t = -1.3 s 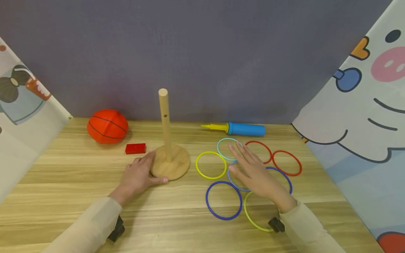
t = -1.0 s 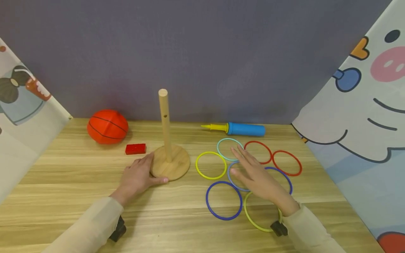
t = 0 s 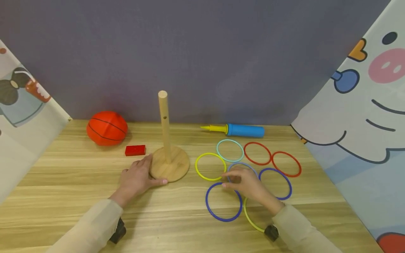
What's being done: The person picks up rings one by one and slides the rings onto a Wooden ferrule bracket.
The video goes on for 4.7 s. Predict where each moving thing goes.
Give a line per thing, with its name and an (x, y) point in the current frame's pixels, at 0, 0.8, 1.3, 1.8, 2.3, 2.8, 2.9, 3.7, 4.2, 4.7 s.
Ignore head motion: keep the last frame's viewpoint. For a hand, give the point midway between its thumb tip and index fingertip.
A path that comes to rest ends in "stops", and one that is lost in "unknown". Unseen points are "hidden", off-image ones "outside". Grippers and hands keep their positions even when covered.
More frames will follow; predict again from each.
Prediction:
dark blue plastic ring: (224, 202) (224, 203) (220, 206) (219, 202) (218, 199) (217, 185) (216, 180) (197, 135) (173, 105) (170, 102)
right hand: (224, 183) (221, 187) (222, 190) (222, 186) (225, 182) (225, 167) (225, 162) (210, 114) (190, 86) (186, 87)

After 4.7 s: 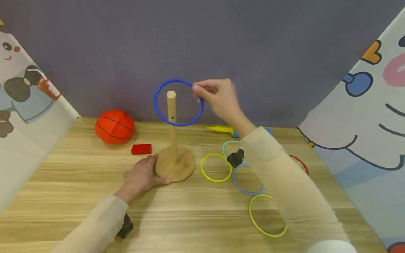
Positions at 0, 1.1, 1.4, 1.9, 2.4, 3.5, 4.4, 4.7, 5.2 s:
dark blue plastic ring: (178, 103) (177, 152) (176, 156) (175, 161) (174, 164) stops
right hand: (194, 87) (187, 138) (187, 144) (185, 149) (183, 152) (209, 152) (262, 170) (276, 180) (282, 194)

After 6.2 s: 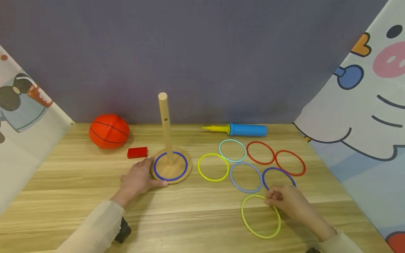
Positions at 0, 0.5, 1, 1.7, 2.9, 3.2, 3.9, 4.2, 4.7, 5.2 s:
pale yellow-green plastic ring: (261, 216) (260, 214) (258, 201) (243, 178) (180, 127) (169, 105) (169, 121) (171, 135) (173, 155) (172, 165)
right hand: (269, 204) (268, 199) (266, 186) (252, 161) (193, 104) (185, 86) (181, 104) (182, 119) (184, 141) (181, 151)

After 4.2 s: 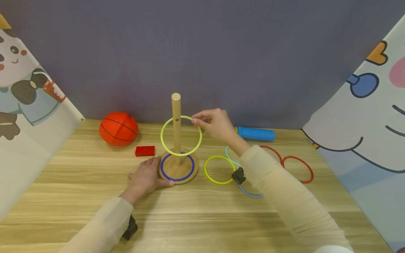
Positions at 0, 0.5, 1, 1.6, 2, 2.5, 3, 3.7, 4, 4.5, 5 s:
pale yellow-green plastic ring: (181, 136) (181, 155) (179, 165) stops
right hand: (193, 120) (192, 141) (189, 151) (186, 152) (187, 154) (188, 155) (199, 151) (222, 154) (223, 154) (220, 157) (221, 161)

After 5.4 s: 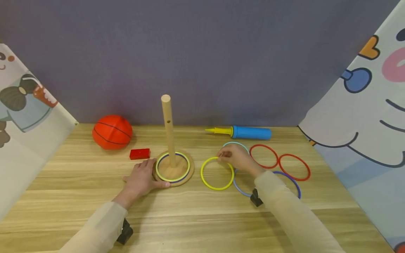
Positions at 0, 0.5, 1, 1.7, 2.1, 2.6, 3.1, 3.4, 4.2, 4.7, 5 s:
bright yellow plastic ring: (217, 173) (218, 173) (217, 168) (193, 142) (172, 119) (171, 117) (171, 141) (171, 152) (172, 165) stops
right hand: (219, 159) (223, 158) (223, 153) (204, 119) (184, 95) (181, 98) (180, 124) (180, 137) (180, 151) stops

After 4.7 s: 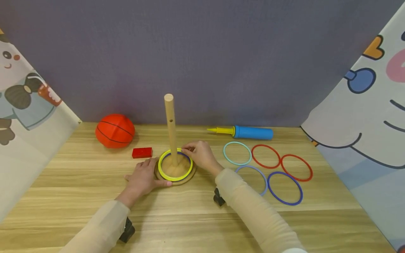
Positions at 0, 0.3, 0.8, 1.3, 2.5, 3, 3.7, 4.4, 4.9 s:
right hand: (182, 151) (181, 152) (181, 152) (180, 153) (205, 157) (228, 159) (253, 161) (255, 167) (254, 168)

